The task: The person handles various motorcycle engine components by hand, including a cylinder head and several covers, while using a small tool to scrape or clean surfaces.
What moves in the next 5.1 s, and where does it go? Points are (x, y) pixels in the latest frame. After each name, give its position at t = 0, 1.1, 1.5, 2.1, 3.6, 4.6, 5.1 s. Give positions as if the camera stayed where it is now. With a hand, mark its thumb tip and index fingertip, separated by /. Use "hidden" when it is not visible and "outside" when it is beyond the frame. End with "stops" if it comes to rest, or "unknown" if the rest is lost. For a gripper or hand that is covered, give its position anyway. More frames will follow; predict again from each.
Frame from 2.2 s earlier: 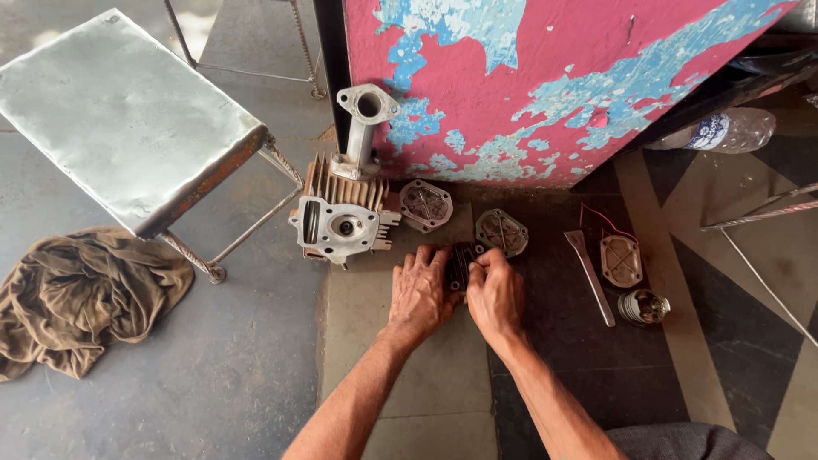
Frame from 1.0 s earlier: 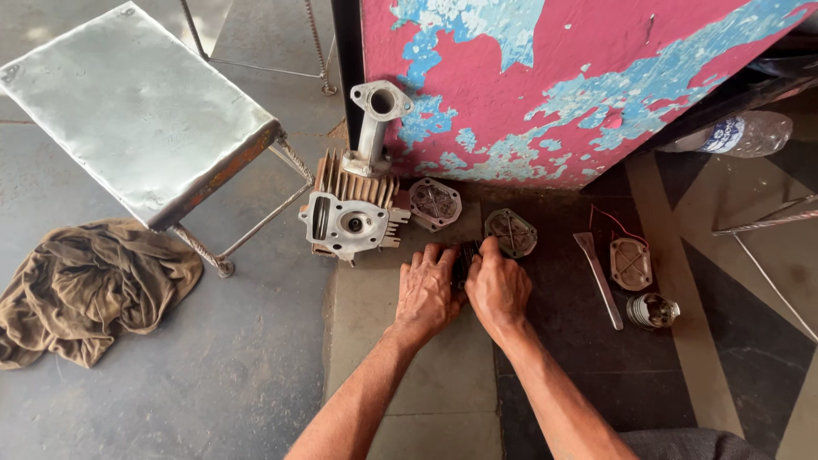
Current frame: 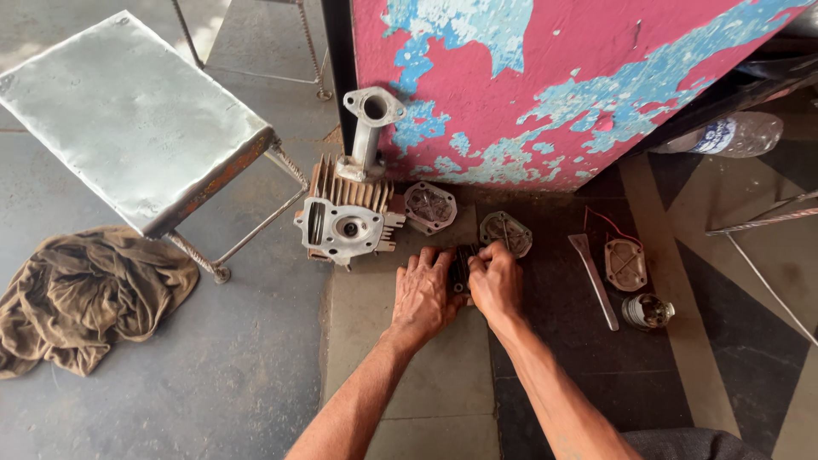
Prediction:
left hand: (462, 301)/(452, 245) (460, 300)/(451, 246) (451, 301)/(449, 249) (445, 305)/(450, 250) (449, 298)/(450, 248) stops

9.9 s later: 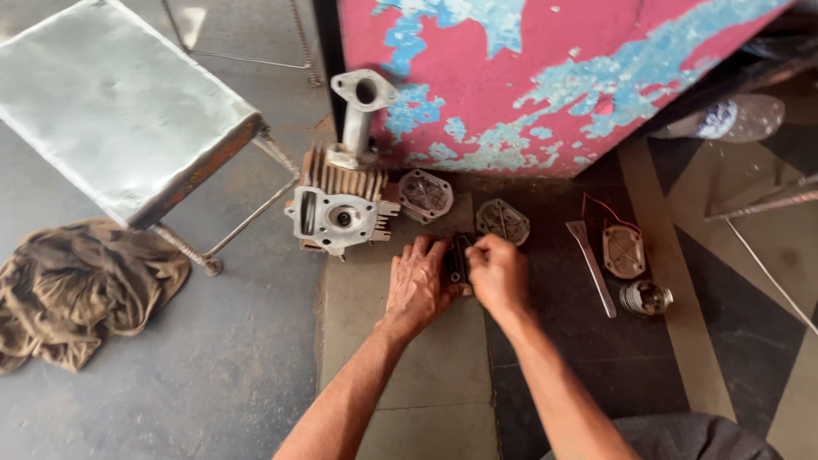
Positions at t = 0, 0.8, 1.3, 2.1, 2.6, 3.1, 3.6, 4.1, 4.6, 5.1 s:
small metal scraper blade: hidden (476, 289) (468, 267) (473, 273) (476, 277) (479, 288) (476, 284) (477, 285) (470, 287) (468, 276)
right hand: (476, 248)/(476, 250) (484, 306)/(481, 293) (479, 284)/(474, 271) (477, 247)/(473, 231) (497, 284)/(486, 274) (492, 293)/(485, 282) (489, 300)/(483, 283) (483, 301)/(481, 288) (474, 301)/(472, 290) (474, 292)/(473, 279)

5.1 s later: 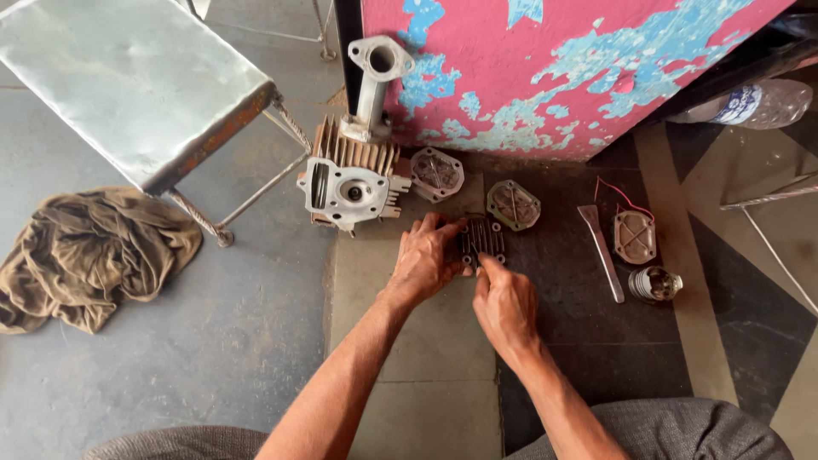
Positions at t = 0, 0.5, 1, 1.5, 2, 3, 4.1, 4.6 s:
small metal scraper blade: (477, 257) (477, 263) (470, 264) (469, 256) (464, 248) (516, 265) (497, 250) (493, 243)
left hand: (467, 273)/(464, 219) (465, 274)/(461, 220) (464, 275)/(462, 221) (459, 271)/(461, 222) (456, 269)/(461, 222) (467, 275)/(459, 221) (485, 278)/(461, 213) (477, 274)/(459, 213)
right hand: (483, 273)/(482, 260) (482, 278)/(483, 264) (476, 278)/(475, 264) (476, 273)/(476, 255) (474, 268)/(473, 250) (520, 285)/(518, 270) (501, 259)/(503, 263) (500, 253)/(501, 260)

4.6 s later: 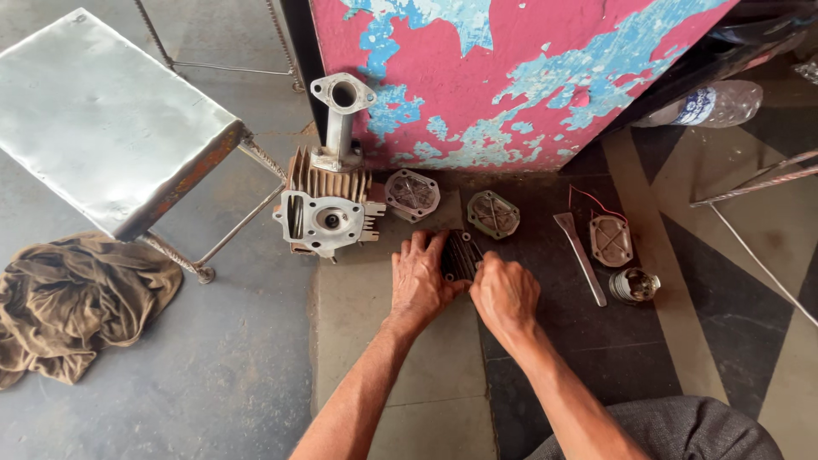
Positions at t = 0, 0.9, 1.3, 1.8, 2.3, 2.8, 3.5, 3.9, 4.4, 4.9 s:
black finned engine cover: (461, 257) (457, 256) (456, 255) (459, 255) (457, 258) (453, 255) (416, 227) (389, 226) (374, 217) (419, 272)
small metal scraper blade: (478, 257) hidden hidden hidden (527, 274) (532, 264) (511, 267) hidden hidden hidden
left hand: (464, 289)/(443, 230) (460, 287)/(444, 229) (459, 286)/(444, 230) (464, 288)/(445, 230) (463, 294)/(438, 234) (453, 262)/(452, 260) (425, 243)/(419, 228) (386, 258)/(363, 245) (377, 236)/(357, 231) (413, 275)/(399, 275)
right hand: (486, 267)/(487, 274) (482, 264)/(477, 247) (479, 262)/(475, 241) (483, 262)/(475, 240) (534, 283)/(529, 269) (537, 273)/(531, 261) (520, 286)/(515, 285) (453, 275)/(454, 273) (443, 259)/(439, 257) (478, 280)/(480, 276)

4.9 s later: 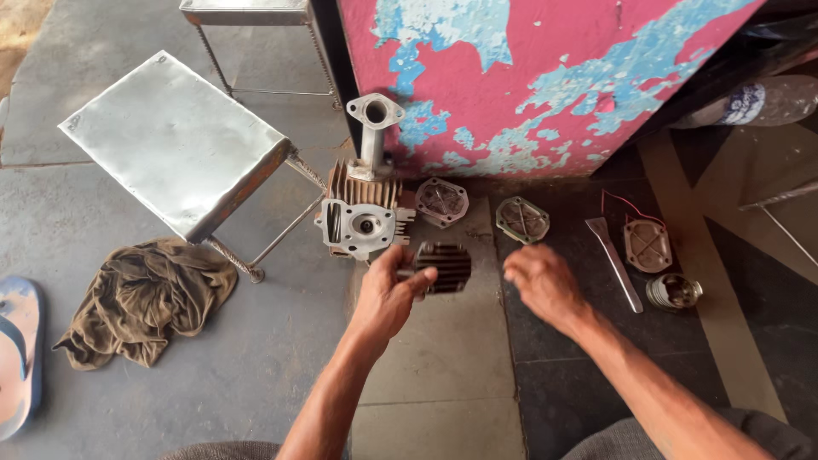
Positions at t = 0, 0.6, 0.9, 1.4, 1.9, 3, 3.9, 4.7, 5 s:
black finned engine cover: (441, 268) (455, 279) (458, 282) (458, 282) (458, 272) (451, 263) (452, 253) (457, 253) (458, 255)
small metal scraper blade: hidden (512, 253) (490, 270) (492, 272) (494, 266) (488, 275) (492, 271) (488, 283) (497, 284)
left hand: (434, 272)/(422, 271) (444, 287)/(412, 263) (460, 301)/(421, 268) (451, 312)/(442, 262) (454, 300)/(442, 251) (453, 292)/(432, 246) (447, 279)/(431, 231) (448, 282)/(437, 233) (449, 282)/(438, 239)
right hand: (504, 278)/(506, 274) (517, 266)/(518, 264) (501, 289)/(497, 273) (503, 289)/(499, 277) (506, 285)/(502, 273) (503, 290)/(499, 282) (509, 283)/(496, 274) (492, 294)/(491, 287) (506, 293)/(499, 284)

